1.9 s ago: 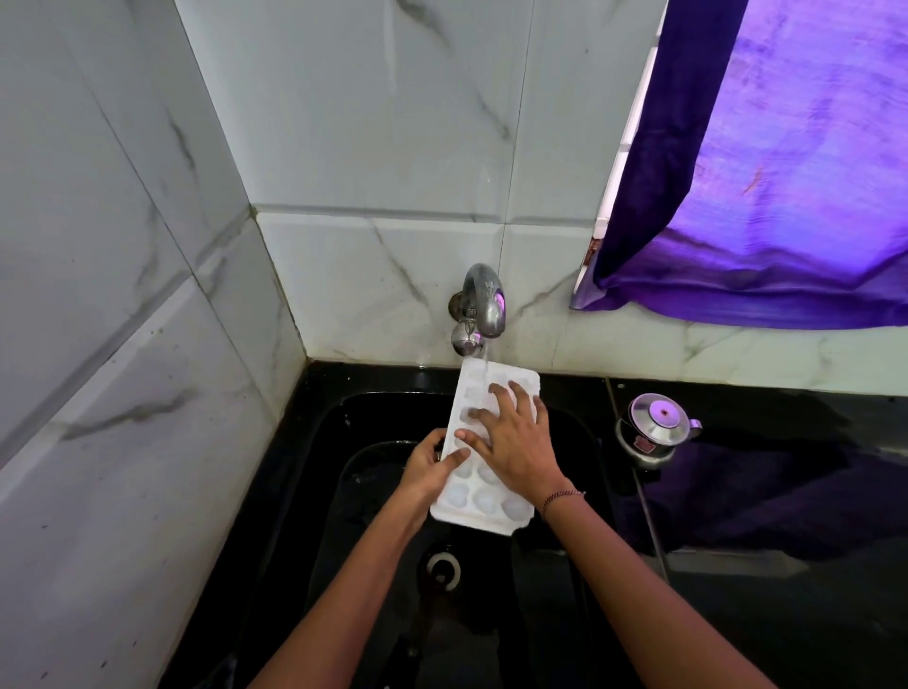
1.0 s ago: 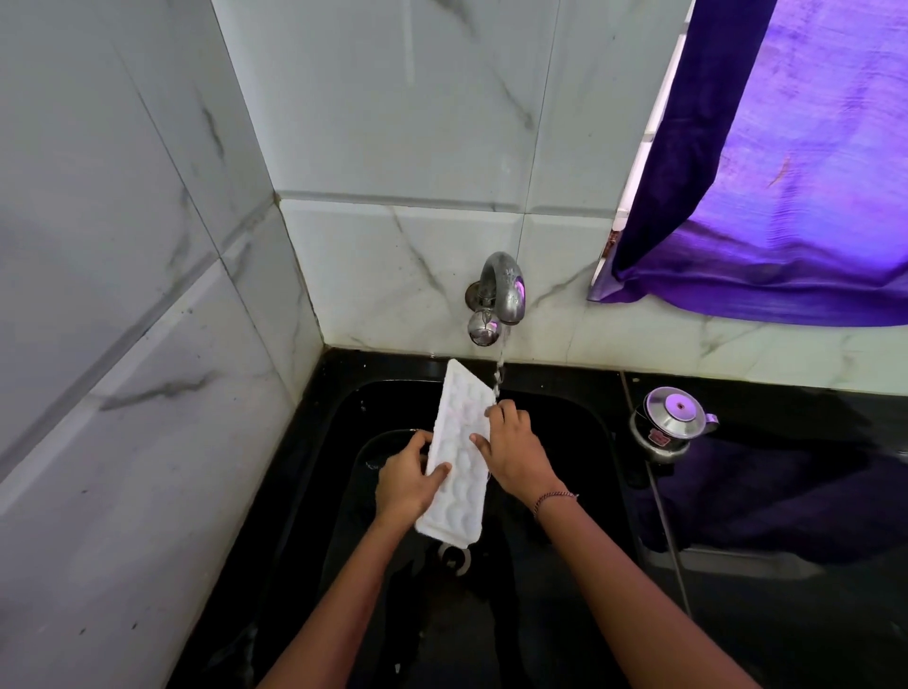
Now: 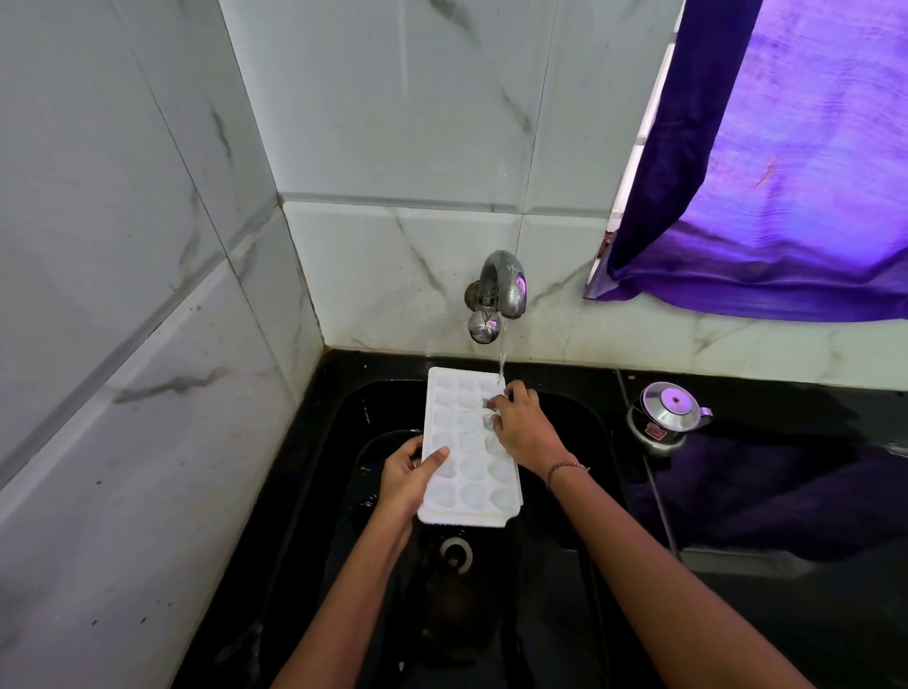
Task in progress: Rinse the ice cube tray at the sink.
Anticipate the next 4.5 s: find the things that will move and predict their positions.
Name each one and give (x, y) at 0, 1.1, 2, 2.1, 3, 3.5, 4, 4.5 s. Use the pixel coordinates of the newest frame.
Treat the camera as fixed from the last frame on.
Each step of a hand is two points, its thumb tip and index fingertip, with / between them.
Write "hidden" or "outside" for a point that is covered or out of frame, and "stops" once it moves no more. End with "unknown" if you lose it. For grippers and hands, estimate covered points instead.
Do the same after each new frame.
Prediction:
white ice cube tray: (470, 443) (500, 440) (515, 449) (515, 451) (502, 461) (500, 478) (505, 488) (491, 469)
left hand: (448, 450)/(440, 440) (477, 448)/(470, 433) (491, 452)/(485, 440) (494, 454)/(488, 441) (483, 462)/(479, 446) (475, 481)/(471, 468) (476, 493)/(473, 479) (464, 478)/(461, 466)

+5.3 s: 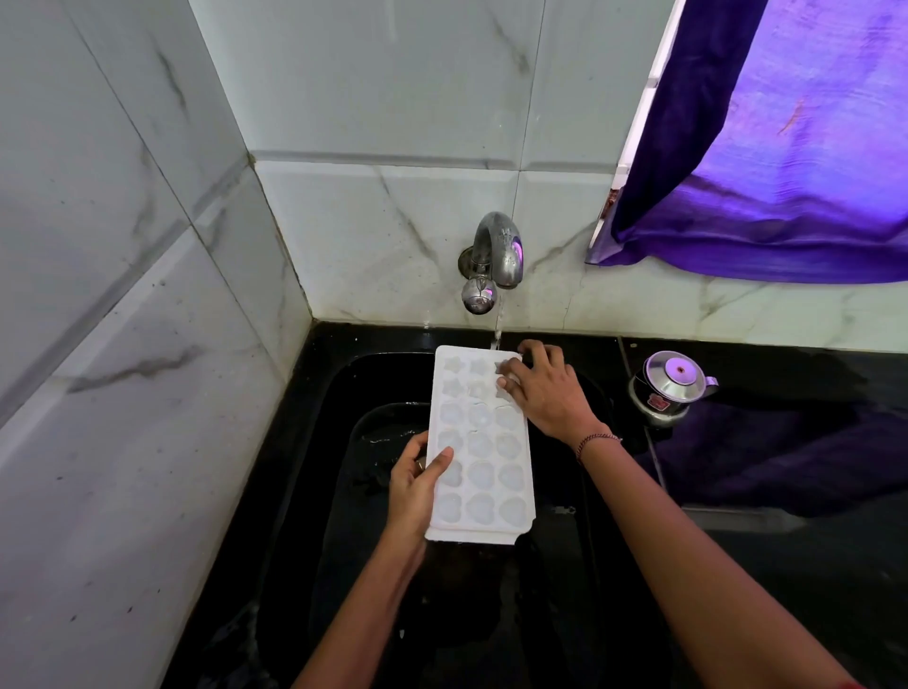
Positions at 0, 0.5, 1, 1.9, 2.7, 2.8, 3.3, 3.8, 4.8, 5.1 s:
white ice cube tray: (480, 440) (464, 446) (490, 436) (471, 436) (477, 428) (479, 430) (485, 398) (463, 387) (484, 376) (466, 380)
left hand: (453, 450)/(447, 437) (437, 453)/(432, 440) (442, 429)/(459, 431) (436, 424)/(446, 428) (504, 351)/(506, 354) (502, 354)/(501, 358) (413, 405)/(402, 387) (395, 433)/(404, 417) (428, 423)/(428, 404) (419, 432)/(418, 415)
right hand: (502, 378)/(505, 364) (481, 384)/(486, 366) (449, 407)/(455, 362) (443, 503)/(437, 433) (485, 392)/(488, 394) (487, 389)/(490, 394) (520, 356)/(524, 344) (501, 325)/(500, 318) (474, 426)/(453, 376) (508, 347)/(510, 306)

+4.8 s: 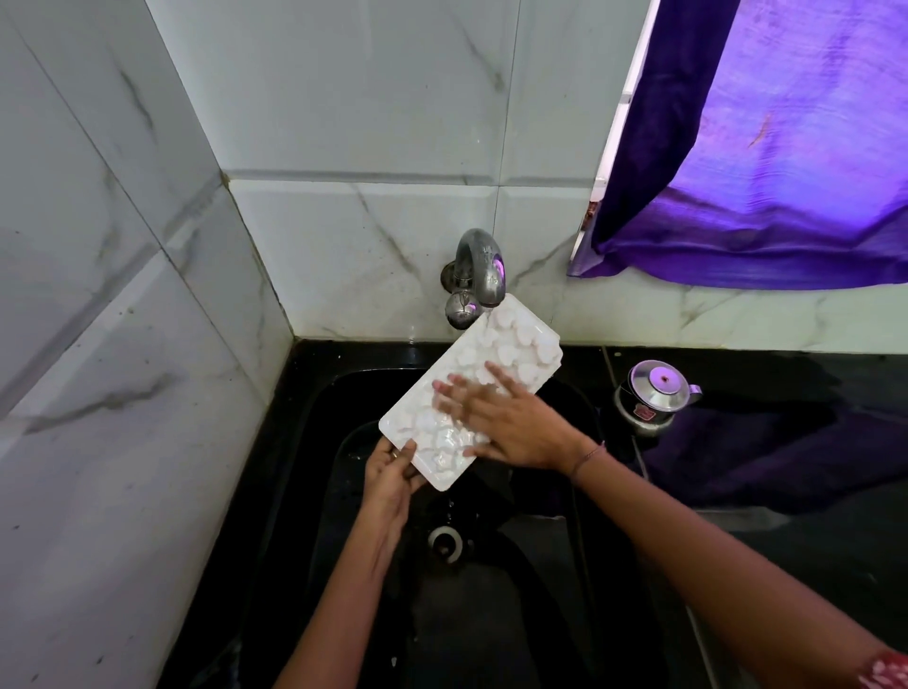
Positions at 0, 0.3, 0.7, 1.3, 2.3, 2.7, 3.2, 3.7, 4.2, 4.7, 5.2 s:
white ice cube tray: (470, 392) (452, 396) (451, 399) (437, 427) (454, 402) (471, 399) (470, 401) (448, 403) (467, 399) (490, 395) (508, 389)
left hand: (415, 442)/(414, 423) (406, 452)/(404, 434) (400, 457)/(401, 439) (396, 489)/(398, 473) (417, 458)/(422, 446) (429, 452)/(435, 443) (428, 451)/(432, 444) (409, 449)/(412, 439) (411, 440)/(416, 429) (430, 430)/(431, 417) (444, 425)/(445, 410)
right hand: (462, 444)/(439, 394) (493, 363)/(493, 321) (432, 480)/(420, 420) (485, 404)/(483, 373) (447, 476)/(437, 438) (493, 470)/(476, 426) (498, 423)/(498, 412) (474, 400)/(463, 388) (477, 374)/(471, 376) (481, 378)/(472, 378) (523, 359)/(510, 354)

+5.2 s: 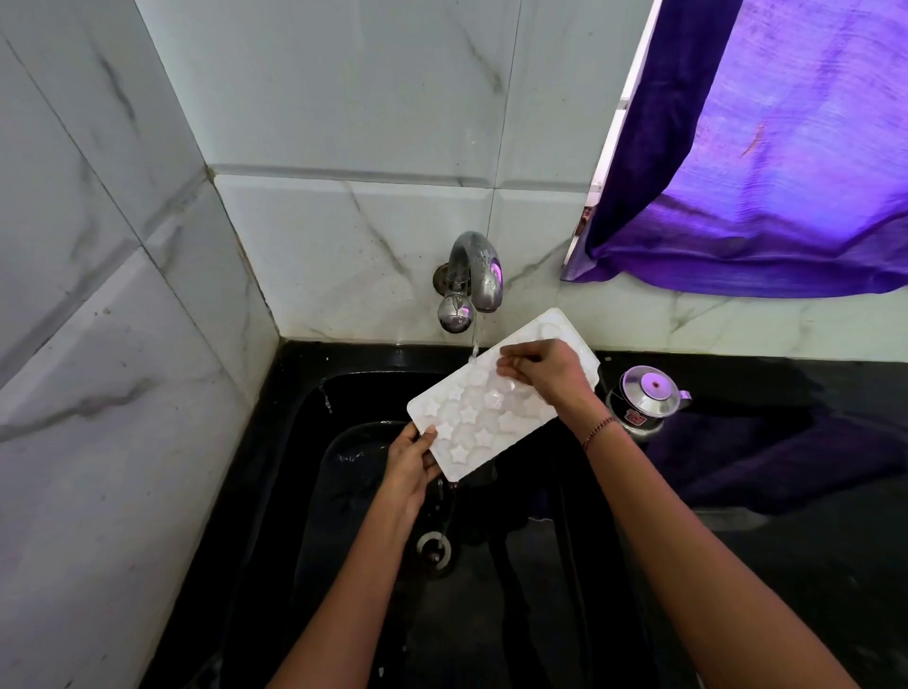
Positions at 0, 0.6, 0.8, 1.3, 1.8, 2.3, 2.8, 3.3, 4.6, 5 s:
white ice cube tray: (501, 393) (419, 417) (408, 415) (431, 424) (448, 420) (495, 418) (445, 410) (476, 431) (438, 429) (449, 432)
left hand: (436, 430)/(437, 414) (353, 461)/(359, 445) (347, 466)/(353, 451) (340, 462)/(333, 426) (363, 417)/(401, 414) (401, 395)/(437, 400) (349, 387)/(379, 392) (379, 400)/(406, 406) (343, 399)/(377, 411) (355, 398)/(385, 410)
right hand: (517, 364)/(503, 358) (502, 364)/(500, 371) (491, 371)/(491, 360) (500, 375)/(491, 369) (515, 377)/(520, 350) (420, 446)/(425, 392) (501, 438)/(513, 394) (387, 456)/(385, 404) (450, 297)/(459, 313) (435, 304)/(447, 324)

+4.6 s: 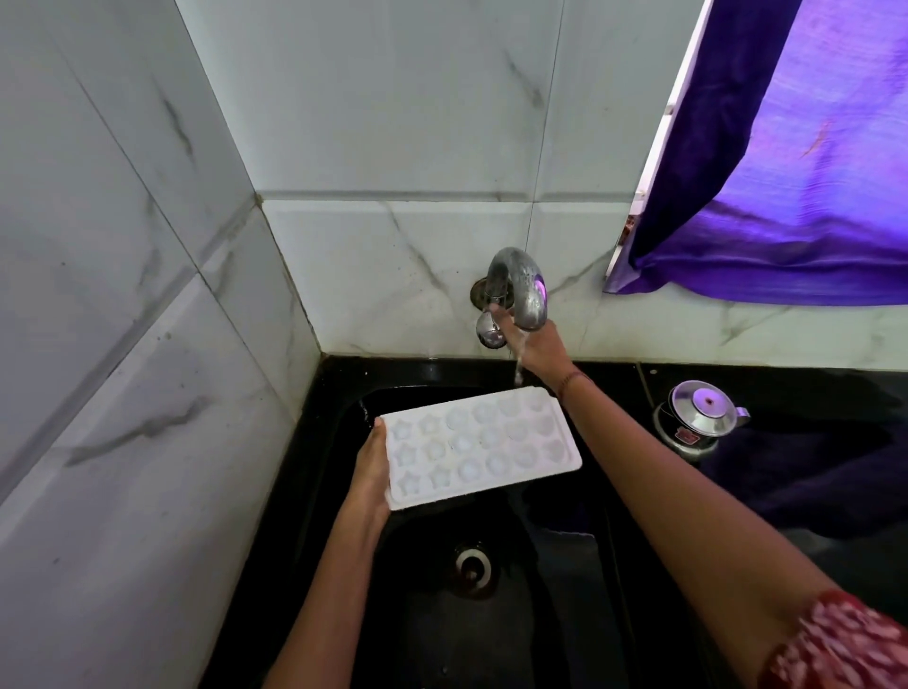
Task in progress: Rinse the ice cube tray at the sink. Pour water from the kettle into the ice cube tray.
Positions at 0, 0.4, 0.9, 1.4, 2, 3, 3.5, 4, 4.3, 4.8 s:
white ice cube tray: (478, 446) (489, 450) (499, 427) (511, 436) (574, 437) (589, 506) (738, 535) (774, 541) (771, 540) (767, 539)
left hand: (383, 416)/(416, 427) (395, 414)/(424, 426) (408, 391)/(436, 403) (416, 393)/(446, 407) (475, 436)/(466, 412) (488, 496)/(475, 475) (634, 513)/(631, 517) (683, 514)/(660, 517) (671, 514)/(653, 514) (682, 433)/(672, 428)
right hand: (489, 313)/(498, 328) (473, 319)/(486, 339) (480, 316)/(487, 339) (588, 422)/(589, 415) (673, 440)/(677, 428) (696, 513)/(708, 489) (888, 507)/(853, 512) (903, 507)/(869, 516) (883, 518)/(871, 527) (799, 414)/(790, 418)

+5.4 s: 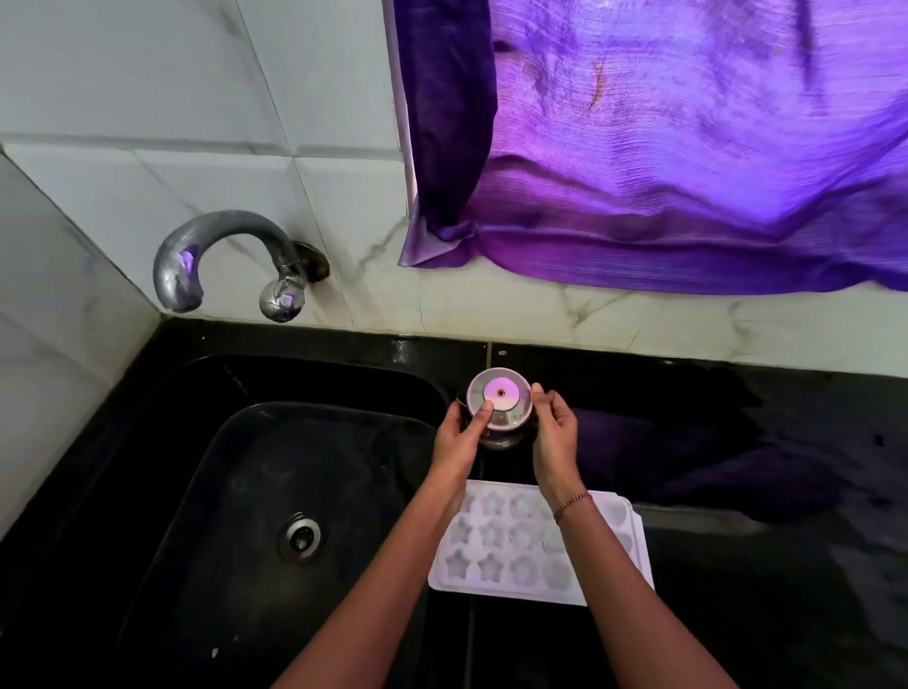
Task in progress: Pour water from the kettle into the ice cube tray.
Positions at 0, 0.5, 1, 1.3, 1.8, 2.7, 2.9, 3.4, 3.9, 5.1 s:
small steel kettle: (499, 406) (521, 445) (545, 519) (541, 520) (537, 500) (534, 493) (536, 499) (568, 517) (567, 514) (598, 522)
left hand: (496, 402)/(482, 398) (498, 445)/(503, 434) (435, 533)/(431, 515) (434, 544)/(434, 521) (432, 540)/(434, 516) (431, 526)/(441, 487) (427, 531)/(436, 484) (444, 536)/(439, 481) stops
right hand: (531, 387)/(533, 407) (556, 414)/(575, 450) (583, 480)/(610, 526) (578, 480)/(610, 535) (568, 459)/(595, 506) (567, 453)/(595, 502) (576, 461)/(603, 510) (603, 477)/(632, 528) (601, 472)/(633, 524) (638, 482)/(665, 537)

